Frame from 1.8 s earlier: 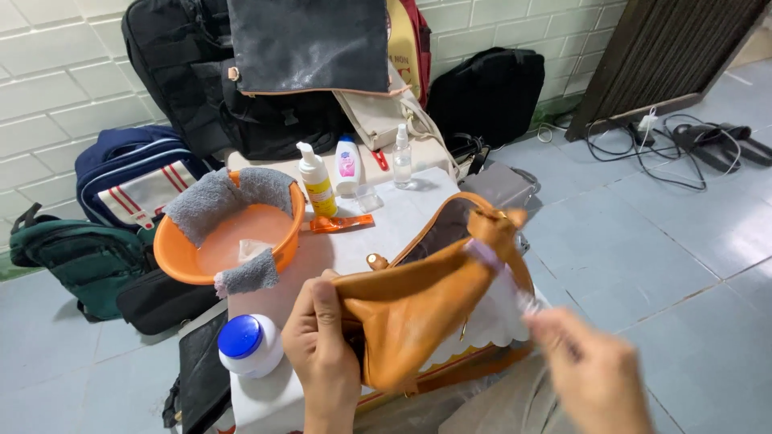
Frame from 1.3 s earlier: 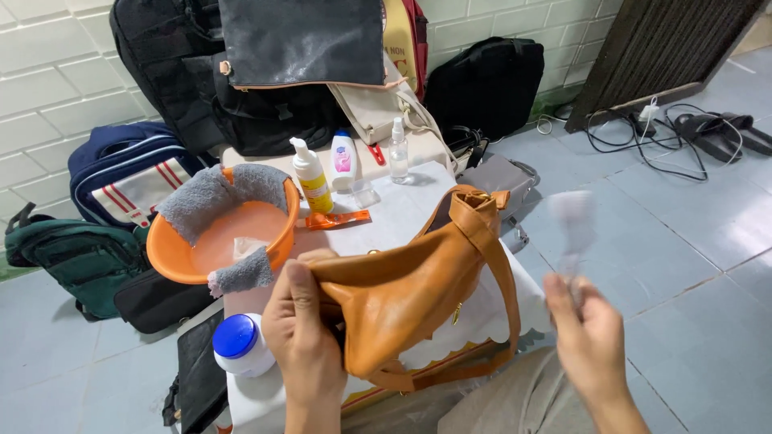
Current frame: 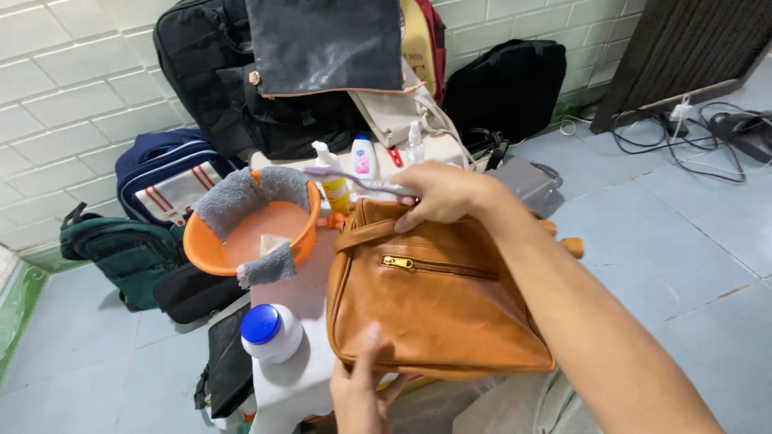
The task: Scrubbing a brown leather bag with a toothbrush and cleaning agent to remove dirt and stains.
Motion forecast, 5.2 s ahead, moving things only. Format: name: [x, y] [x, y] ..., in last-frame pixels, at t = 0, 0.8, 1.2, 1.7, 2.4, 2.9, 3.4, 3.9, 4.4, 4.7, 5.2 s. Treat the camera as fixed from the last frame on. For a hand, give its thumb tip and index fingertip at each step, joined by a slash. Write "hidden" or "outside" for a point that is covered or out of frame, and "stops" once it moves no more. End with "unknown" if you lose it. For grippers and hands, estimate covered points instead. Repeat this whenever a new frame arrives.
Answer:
brown leather bag: [434, 295] [428, 297] [428, 294] [432, 288] [420, 287] [424, 291] [424, 284] [418, 286] [415, 282] [403, 279] [407, 276]
purple and white toothbrush: [368, 184] [490, 204] [466, 193] [454, 200] [458, 216] [463, 247] [468, 236] [345, 210] [333, 224] [353, 209] [443, 275]
orange tube with white cap: [334, 222] [334, 222] [334, 222] [334, 222] [334, 222] [334, 222] [334, 222] [334, 222] [328, 216] [338, 197] [387, 291]
left hand: [365, 339]/[371, 330] [393, 367]/[390, 356] [363, 362]/[348, 321] [396, 281]/[344, 243] [382, 272]/[333, 245] [322, 251]/[323, 247] [336, 265]/[326, 257] [350, 294]/[317, 273] [350, 294]/[317, 272] [326, 291]/[308, 269] [352, 274]/[369, 271]
right hand: [405, 228]/[418, 203] [474, 232]/[482, 218] [463, 226]/[479, 222] [449, 222]/[472, 228] [448, 244]/[483, 252] [456, 269]/[490, 276] [457, 268]/[491, 271] [370, 211]/[342, 205] [349, 222]/[329, 211] [370, 204]/[340, 191] [391, 294]/[387, 296]

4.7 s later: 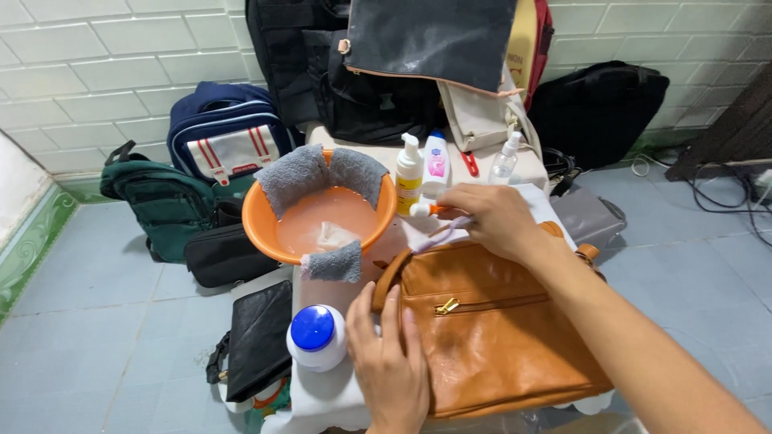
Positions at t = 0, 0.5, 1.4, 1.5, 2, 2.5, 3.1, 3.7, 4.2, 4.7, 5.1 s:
purple and white toothbrush: [452, 227] [581, 345] [585, 336] [572, 352] [557, 392] [562, 403] [570, 411] [571, 355] [590, 323] [659, 407] [578, 350]
orange tube with white cap: [439, 210] [497, 342] [466, 389] [462, 384] [468, 427] outside [469, 423] [505, 425] [508, 358] [473, 311] [450, 280]
left hand: [413, 318]/[398, 288] [482, 324]/[499, 322] [497, 379]/[497, 364] [507, 390]/[498, 369] [514, 418]/[502, 401] [513, 424]/[493, 416] [510, 413]/[495, 396] outside/[529, 415] [512, 362]/[522, 333] [450, 224]/[447, 217] [445, 224]/[441, 214]
right hand: [472, 226]/[443, 204] [511, 352]/[498, 349] [562, 367]/[539, 350] [566, 382]/[544, 387] [553, 411]/outside [559, 420]/outside [578, 429]/outside [538, 392]/[529, 395] [562, 343]/[549, 346] [630, 433]/[619, 410] [586, 382]/[584, 340]

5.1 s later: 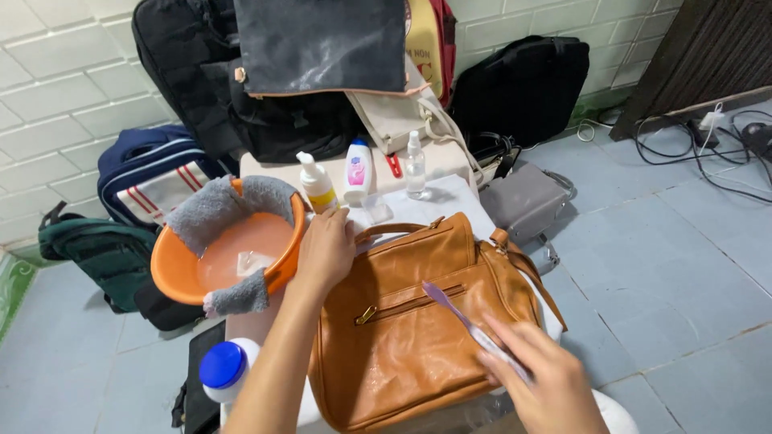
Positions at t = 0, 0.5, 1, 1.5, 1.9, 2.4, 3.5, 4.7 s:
brown leather bag: [422, 323] [430, 312] [437, 314] [434, 316] [443, 318] stops
purple and white toothbrush: [476, 332] [396, 293] [425, 279] [455, 278] [454, 280] [408, 298] [438, 283] [374, 326]
orange tube with white cap: [335, 286] [322, 258] stops
left hand: [350, 230]/[347, 220] [334, 311]/[302, 297] [335, 285]/[335, 298] [336, 288]/[336, 294] [343, 292]/[335, 290] [347, 295]/[337, 288] [344, 298]/[339, 297] [345, 298]/[337, 296]
right hand: [485, 361]/[482, 320] [417, 304]/[412, 292] [433, 297]/[433, 280] [460, 302]/[459, 288] [449, 304]/[461, 320] [414, 327]/[421, 334] [439, 307]/[441, 321] [393, 332]/[397, 331]

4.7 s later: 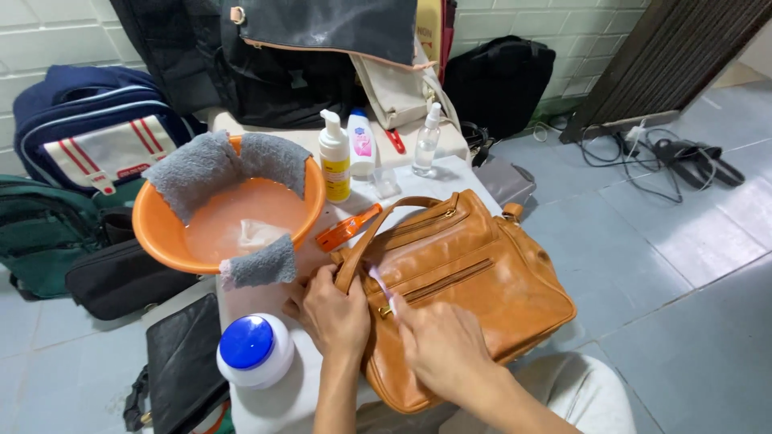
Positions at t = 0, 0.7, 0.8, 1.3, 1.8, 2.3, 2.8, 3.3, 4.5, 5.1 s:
purple and white toothbrush: [392, 301] [435, 321] [411, 334] [475, 232] [434, 245] [412, 266] [425, 299] [434, 313] [464, 263] [418, 278]
right hand: [416, 307]/[415, 307] [451, 358]/[449, 355] [439, 354]/[423, 336] [490, 242]/[476, 233] [458, 249]/[438, 245] [442, 267]/[424, 266] [451, 300]/[434, 297] [467, 297]/[452, 300] [477, 280]/[473, 236] [440, 292]/[405, 265]

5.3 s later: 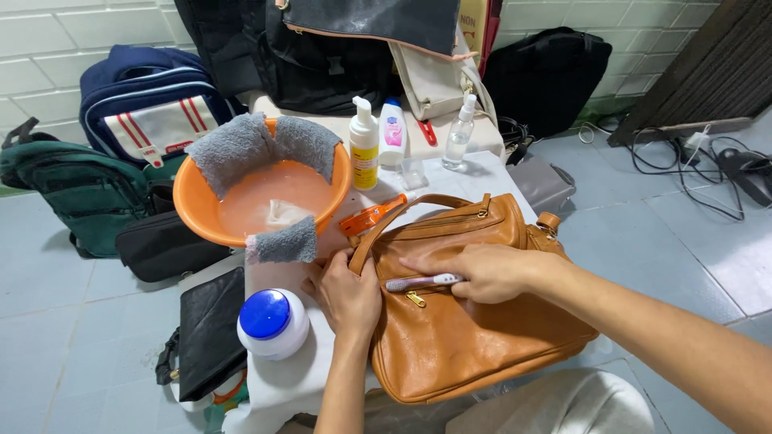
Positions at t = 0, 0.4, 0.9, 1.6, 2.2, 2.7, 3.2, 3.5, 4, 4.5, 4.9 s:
purple and white toothbrush: [429, 281] [473, 271] [458, 280] [501, 370] [503, 291] [428, 267] [438, 281] [444, 293] [442, 289] [510, 229] [489, 246]
right hand: [453, 297]/[435, 289] [497, 296]/[465, 262] [469, 305]/[463, 249] [527, 388]/[497, 360] [498, 319]/[502, 328] [434, 279]/[427, 276] [460, 297]/[445, 262] [465, 310]/[455, 275] [466, 308]/[461, 304] [513, 246]/[504, 218] [503, 255]/[487, 219]

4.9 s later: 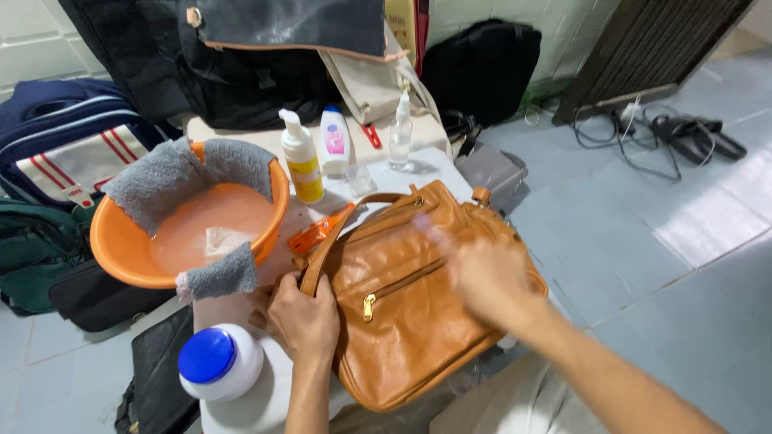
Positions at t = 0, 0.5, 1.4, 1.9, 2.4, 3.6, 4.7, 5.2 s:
purple and white toothbrush: [443, 242] [429, 293] [413, 370] [409, 346] [384, 317] [381, 320] [474, 289] [471, 283]
right hand: [457, 250]/[437, 215] [450, 312]/[443, 300] [438, 392]/[432, 346] [448, 363]/[420, 309] [407, 332]/[405, 321] [408, 334]/[379, 306] [487, 307]/[489, 306] [471, 301]/[476, 274]

